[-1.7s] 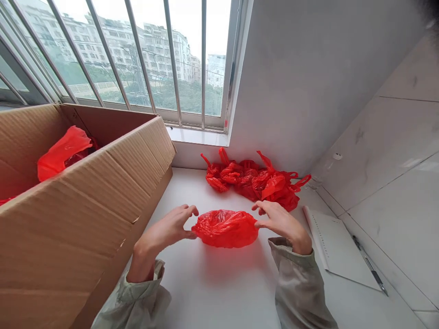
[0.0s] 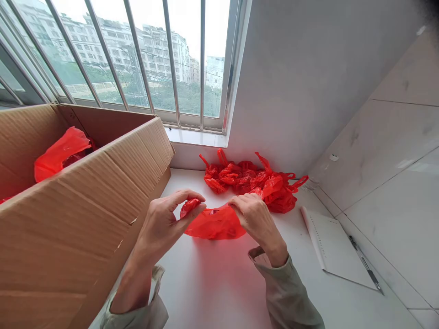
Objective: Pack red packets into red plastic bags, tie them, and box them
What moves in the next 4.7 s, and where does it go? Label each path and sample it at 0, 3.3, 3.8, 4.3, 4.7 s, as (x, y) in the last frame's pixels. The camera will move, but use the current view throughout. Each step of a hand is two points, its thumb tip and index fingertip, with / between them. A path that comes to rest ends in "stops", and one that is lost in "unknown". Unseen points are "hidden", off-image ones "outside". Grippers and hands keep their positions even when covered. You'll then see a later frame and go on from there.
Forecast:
red plastic bag: (215, 223) (214, 230) (220, 234) (222, 232) (219, 229)
left hand: (204, 203)/(202, 205) (205, 221)/(211, 226) (204, 230)/(213, 225) (213, 230)/(216, 226) (217, 216)/(216, 217)
right hand: (237, 206)/(229, 213) (227, 221)/(217, 226) (231, 226)/(221, 221) (235, 216)/(223, 214) (220, 226)/(212, 214)

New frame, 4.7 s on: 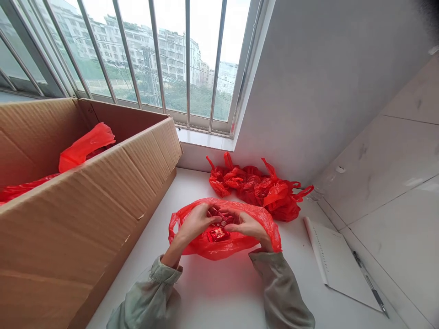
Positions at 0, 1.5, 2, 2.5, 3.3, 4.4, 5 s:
left hand: (222, 218)/(220, 218) (204, 224)/(206, 224) unknown

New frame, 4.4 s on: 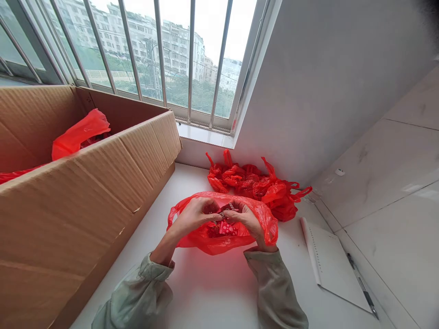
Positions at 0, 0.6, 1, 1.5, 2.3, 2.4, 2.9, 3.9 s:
left hand: (223, 218)/(219, 219) (221, 212)/(219, 215) (221, 208)/(220, 213) (221, 209)/(216, 219) (222, 210)/(216, 213) (222, 212)/(216, 216) (225, 212)/(215, 222) (223, 215)/(212, 225)

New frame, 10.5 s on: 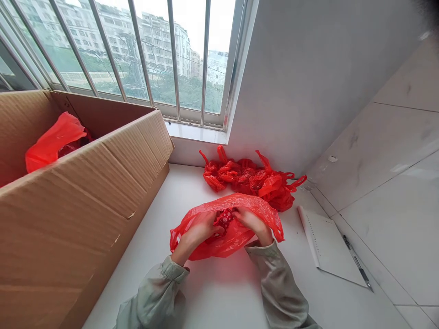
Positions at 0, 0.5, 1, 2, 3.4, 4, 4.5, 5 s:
red plastic bag: (226, 228) (223, 224) (221, 224) (222, 222) (219, 217) (225, 242) (229, 252) (234, 251)
left hand: (222, 227)/(218, 226) (229, 219)/(229, 212) (230, 220)/(228, 214) (223, 199)/(220, 206) (184, 193)/(177, 180) (164, 195)/(152, 178) (178, 237)/(169, 174) (171, 311)/(220, 214)

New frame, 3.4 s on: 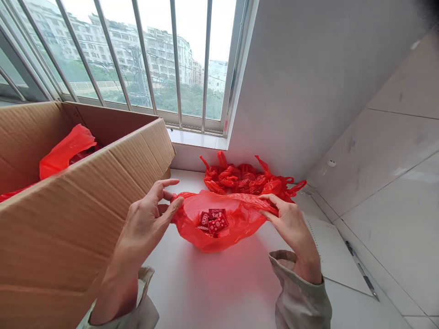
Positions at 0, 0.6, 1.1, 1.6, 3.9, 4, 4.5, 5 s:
red plastic bag: (219, 221) (225, 245) (229, 257) (234, 255) (239, 254) (236, 249) (230, 235) (230, 238)
left hand: (185, 198)/(179, 185) (166, 200)/(155, 184) (179, 242)/(171, 179) (172, 315)/(220, 219) (230, 225)/(234, 235) (211, 202)/(223, 215) (205, 229)/(213, 209) (210, 204)/(222, 209)
right hand: (262, 208)/(258, 199) (310, 199)/(318, 191) (302, 202)/(307, 190) unknown

